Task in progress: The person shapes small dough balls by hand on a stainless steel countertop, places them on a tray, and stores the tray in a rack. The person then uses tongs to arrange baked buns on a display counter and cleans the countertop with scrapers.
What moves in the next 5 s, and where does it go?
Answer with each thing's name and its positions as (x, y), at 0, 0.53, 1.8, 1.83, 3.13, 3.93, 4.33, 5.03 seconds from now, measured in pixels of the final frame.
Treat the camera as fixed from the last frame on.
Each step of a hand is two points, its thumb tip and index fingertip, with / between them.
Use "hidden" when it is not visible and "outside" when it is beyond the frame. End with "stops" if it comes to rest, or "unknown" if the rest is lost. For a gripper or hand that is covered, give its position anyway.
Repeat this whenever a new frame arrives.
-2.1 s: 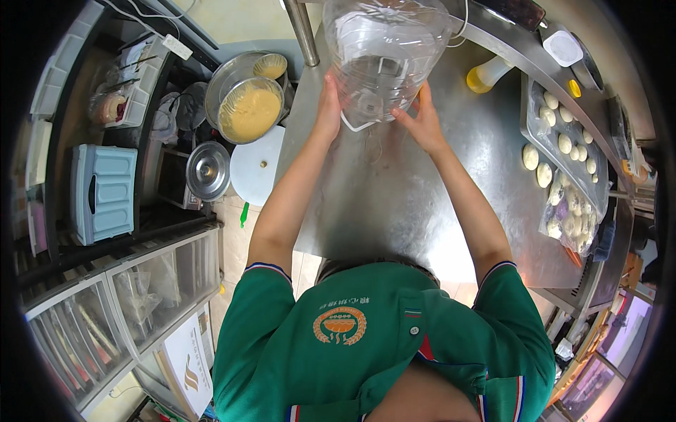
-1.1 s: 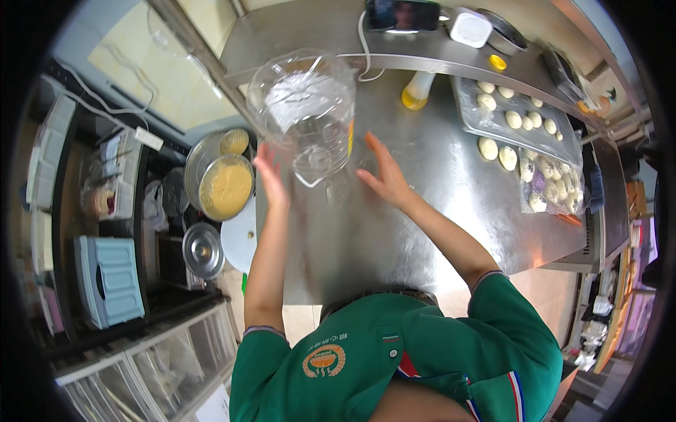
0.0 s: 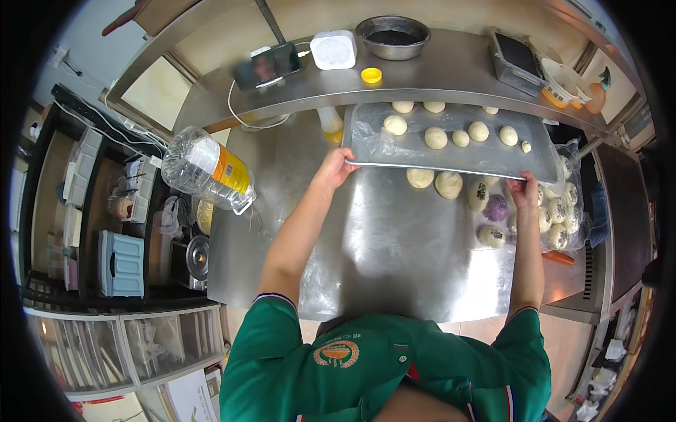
metal baking tray with dough balls: (449, 137) (471, 243) outside outside hidden hidden hidden hidden
upper translucent rack door: (74, 353) (74, 353) (74, 353) (74, 353) (74, 353) (94, 377) (99, 396) (95, 320)
left hand: (352, 157)/(355, 150) (325, 269)/(333, 248) outside outside (260, 379)/(263, 381) (128, 390)/(134, 392) (143, 397)/(148, 394) (128, 372)/(133, 378)
right hand: (522, 171)/(519, 168) (519, 316)/(520, 308) outside outside (277, 293)/(275, 290) (210, 320)/(207, 316) (166, 369)/(154, 364) (138, 362)/(124, 350)

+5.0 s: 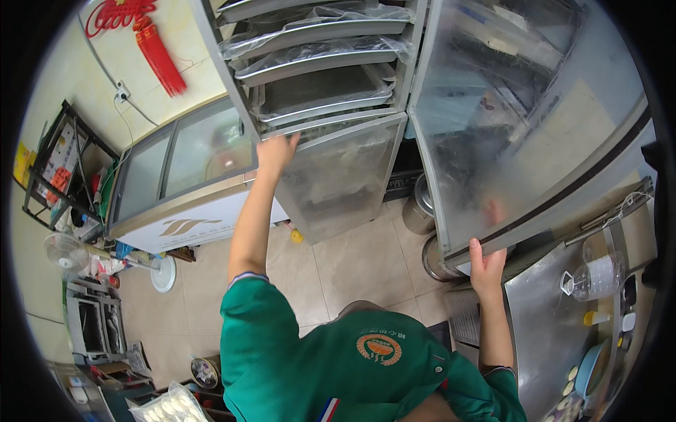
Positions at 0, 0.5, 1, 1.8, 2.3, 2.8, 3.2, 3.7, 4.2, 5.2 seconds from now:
upper translucent rack door: (518, 127) (515, 135) (548, 81) (405, 38) stops
lower translucent rack door: (336, 179) (379, 203) stops
clear plastic sheet: hidden (339, 154) (308, 180) (438, 331) (505, 408) hidden hidden hidden hidden outside
left hand: (298, 130)/(281, 139) (320, 171)/(316, 173) (265, 191)/(266, 190) (328, 329)/(321, 325) outside outside unknown
right hand: (475, 239)/(495, 207) (482, 241)/(506, 214) (456, 242)/(475, 222) (408, 336)/(411, 312) outside unknown

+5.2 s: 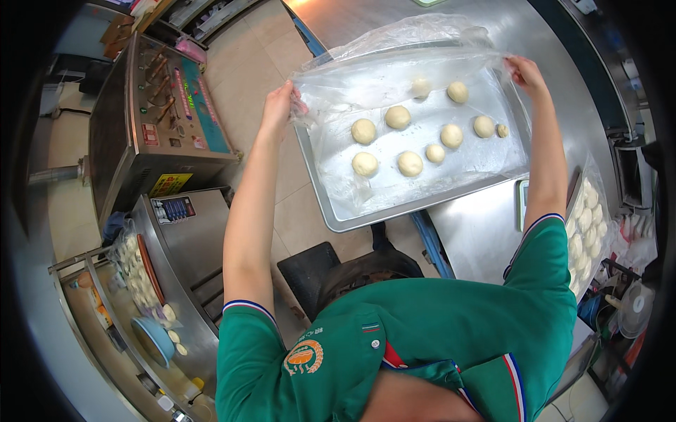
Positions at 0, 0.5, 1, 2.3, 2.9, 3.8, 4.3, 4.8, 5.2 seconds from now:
clear plastic sheet: (401, 69) (407, 121) (410, 112) (470, 91) stops
left hand: (289, 80)/(299, 94) (344, 212)/(339, 192) (338, 197)/(324, 172) (279, 332)/(278, 328) (303, 316)/(302, 314) (268, 296)/(271, 298) (292, 306)/(294, 308) (266, 284)/(270, 282) (230, 346)/(228, 339)
right hand: (506, 56)/(501, 60) (530, 152)/(527, 128) (474, 104)/(481, 87) (377, 265)/(382, 254) (329, 226)/(328, 210) (398, 113)/(414, 114) (381, 77)/(389, 74) (285, 200)/(280, 199) (237, 340)/(221, 347)

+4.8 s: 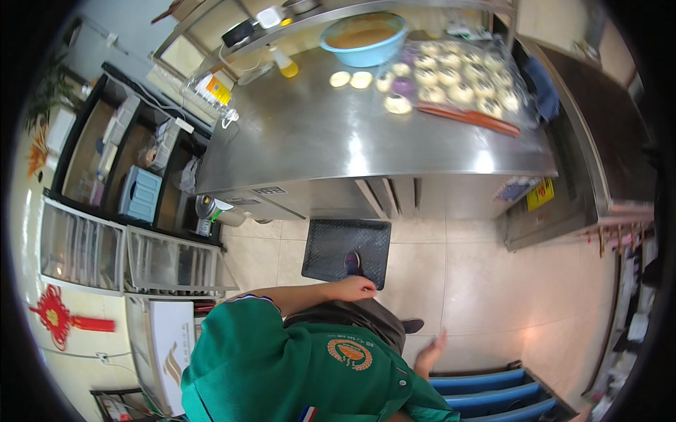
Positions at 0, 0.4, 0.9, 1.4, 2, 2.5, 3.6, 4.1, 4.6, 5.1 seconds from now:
white dough scraper: hidden (306, 193) (285, 130) (399, 36) (357, 44) (293, 94) (271, 141) (356, 252) (385, 285) (374, 271)
left hand: (374, 295)/(374, 291) (320, 199)/(330, 199) (279, 155)/(282, 148) (308, 114)/(310, 113) (304, 127)/(306, 123) (257, 155)/(256, 147) (281, 158)/(282, 155) (348, 243)/(346, 241) (380, 274)/(381, 270) (365, 267)/(359, 260)
right hand: (437, 341)/(443, 331) (324, 219)/(323, 188) (310, 140)/(316, 137) (412, 45)/(411, 48) (373, 48)/(374, 51) (311, 94)/(316, 93) (289, 153)/(293, 145) (433, 379)/(443, 394) (426, 411)/outside outside

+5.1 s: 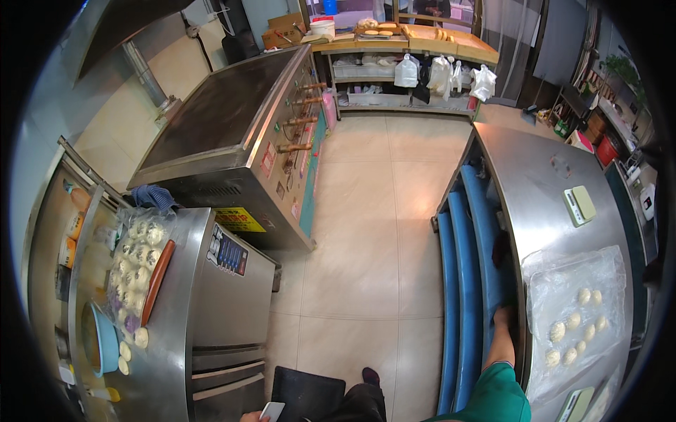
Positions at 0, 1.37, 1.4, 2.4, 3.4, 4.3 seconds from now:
white dough scraper: (271, 413) outside outside hidden hidden hidden
blue striped cloth: (153, 197) (153, 197) (153, 197) (153, 197) (317, 52) (385, 13)
right hand: (501, 303)/(507, 307) (127, 393)/(116, 384) (132, 393)/(121, 385) (268, 357)/(264, 345) (335, 88)/(332, 90) (379, 19)/(380, 19)

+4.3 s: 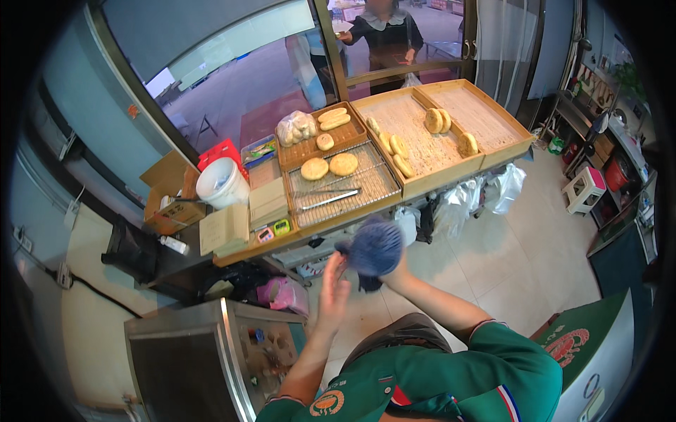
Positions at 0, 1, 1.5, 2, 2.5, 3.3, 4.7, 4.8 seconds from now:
blue striped cloth: (373, 249) (290, 227) (300, 207) (247, 261) (202, 300) (192, 262) stops
metal tongs: (327, 197) (327, 197) (327, 197) (327, 197) (326, 201) (323, 206) (332, 271) (333, 282)
left hand: (346, 281)/(342, 255) (266, 197)/(277, 194) (289, 183)/(290, 180) (240, 236)/(243, 230) (165, 269)/(163, 268) (290, 212)/(279, 196) (367, 369)/(367, 372) (372, 377)/(372, 381)
right hand: (354, 260)/(353, 247) (447, 38)/(447, 36) (301, 199)/(299, 199) (233, 229)/(233, 230) (273, 190)/(272, 189) (332, 209)/(332, 200) (361, 270)/(351, 258) (364, 281)/(352, 268)

